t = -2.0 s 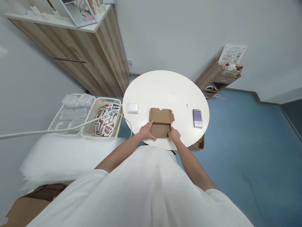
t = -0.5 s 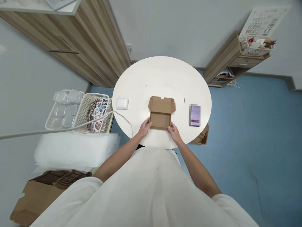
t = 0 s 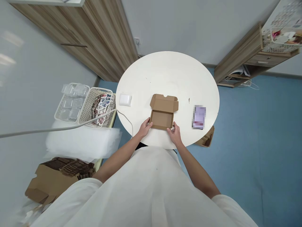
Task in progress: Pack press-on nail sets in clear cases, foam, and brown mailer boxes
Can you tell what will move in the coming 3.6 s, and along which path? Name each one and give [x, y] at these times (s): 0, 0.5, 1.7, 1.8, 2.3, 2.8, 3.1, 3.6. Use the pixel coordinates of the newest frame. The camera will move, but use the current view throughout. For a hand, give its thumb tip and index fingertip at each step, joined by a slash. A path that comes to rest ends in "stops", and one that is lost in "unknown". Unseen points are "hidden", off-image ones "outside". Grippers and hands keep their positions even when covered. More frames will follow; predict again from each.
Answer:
white foam-wrapped case: [125, 100] [125, 100] [136, 106] [145, 108] [163, 116] [162, 119] stops
left hand: [152, 122]/[152, 117] [126, 112]/[124, 109] [132, 110]/[132, 104] [141, 113]/[140, 106] [158, 121]/[158, 114] [158, 124]/[159, 118] [158, 125]/[160, 123] [149, 101]/[151, 103]

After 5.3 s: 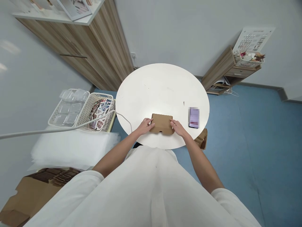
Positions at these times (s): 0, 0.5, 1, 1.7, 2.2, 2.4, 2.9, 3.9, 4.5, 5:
brown cardboard mailer box: [162, 124] [161, 124] [160, 124] [162, 119] [162, 119] [162, 120] [161, 121] [160, 124] [158, 126] [154, 129]
left hand: [155, 125]/[153, 119] [152, 132]/[153, 120] [150, 129]/[152, 119] [155, 117]/[153, 114] [155, 118]/[153, 115] [154, 120]/[153, 116] [151, 122]/[153, 117] [151, 123]/[151, 122] [149, 131]/[149, 124] [148, 135]/[143, 126]
right hand: [171, 122]/[170, 120] [168, 136]/[170, 124] [171, 131]/[169, 121] [172, 115]/[171, 115] [172, 115]/[170, 118] [172, 117]/[170, 115] [172, 120]/[171, 116] [171, 122]/[169, 120] [167, 133]/[168, 124] [160, 140]/[166, 129]

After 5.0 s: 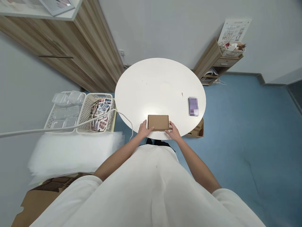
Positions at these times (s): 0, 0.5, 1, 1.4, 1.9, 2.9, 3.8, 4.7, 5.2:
brown cardboard mailer box: [158, 122] [158, 122] [159, 121] [183, 124] [216, 129] hidden hidden hidden hidden
left hand: [153, 128]/[146, 121] [151, 129]/[148, 117] [152, 120]/[150, 118] [176, 125]/[173, 120] [214, 130]/[209, 126] [188, 130]/[184, 127] [122, 148]/[120, 144] [104, 128]/[106, 129] [106, 129]/[106, 126]
right hand: [166, 131]/[170, 121] [165, 131]/[169, 120] [167, 124]/[168, 120] [192, 131]/[191, 126] [221, 138]/[223, 136] [201, 131]/[199, 128] [133, 142]/[132, 141] [105, 124]/[101, 123] [105, 124]/[101, 122]

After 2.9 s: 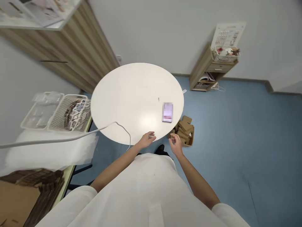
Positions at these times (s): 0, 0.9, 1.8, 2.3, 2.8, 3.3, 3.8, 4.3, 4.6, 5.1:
card of reddish press-on nails: hidden hidden [70, 125] [69, 125] [65, 123] [65, 133] [89, 124] [118, 126] [123, 126] [124, 125]
left hand: [155, 137]/[154, 133] [80, 150]/[82, 145] [74, 128]/[76, 129] [76, 129]/[78, 126] [66, 129]/[66, 125] [60, 133]/[67, 131] [87, 127]/[90, 128] [113, 124]/[116, 125] [119, 124]/[120, 126] [119, 122]/[121, 123]
right hand: [170, 139]/[170, 135] [89, 144]/[91, 143] [77, 125]/[74, 123] [78, 125]/[76, 122] [64, 120]/[68, 121] [64, 132]/[71, 131] [90, 129]/[96, 129] [122, 121]/[123, 119] [128, 120]/[129, 119] [127, 122]/[130, 121]

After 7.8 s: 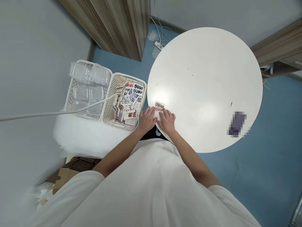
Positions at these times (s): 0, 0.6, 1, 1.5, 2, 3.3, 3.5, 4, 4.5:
left hand: [157, 118]/[157, 109] [156, 115]/[156, 105] [156, 115]/[155, 105] [159, 124]/[156, 113] [154, 141]/[147, 132] [105, 137]/[103, 131] [96, 122]/[93, 118] [102, 112]/[93, 110] [96, 114]/[85, 111]
right hand: [158, 121]/[159, 113] [158, 117]/[159, 109] [157, 117]/[159, 109] [165, 129]/[164, 119] [169, 150]/[164, 145] [115, 123]/[114, 116] [105, 115]/[103, 106] [102, 111]/[100, 104] [97, 112]/[96, 104]

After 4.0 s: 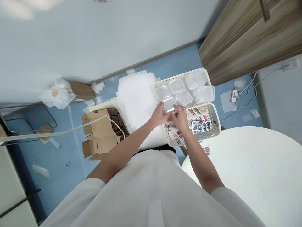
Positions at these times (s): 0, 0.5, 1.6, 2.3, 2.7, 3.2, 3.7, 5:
clear plastic case: [170, 105] [170, 106] [183, 203] outside outside outside outside outside
left hand: [171, 113]/[165, 102] [170, 115]/[164, 101] [175, 194]/[176, 184] [206, 218]/[204, 210] [213, 218]/[210, 204] [223, 220]/[222, 209] outside/[229, 215] outside/[218, 211]
right hand: [171, 113]/[174, 106] [172, 114]/[175, 106] [187, 208]/[200, 202] outside/[219, 220] outside/[218, 224] outside outside outside

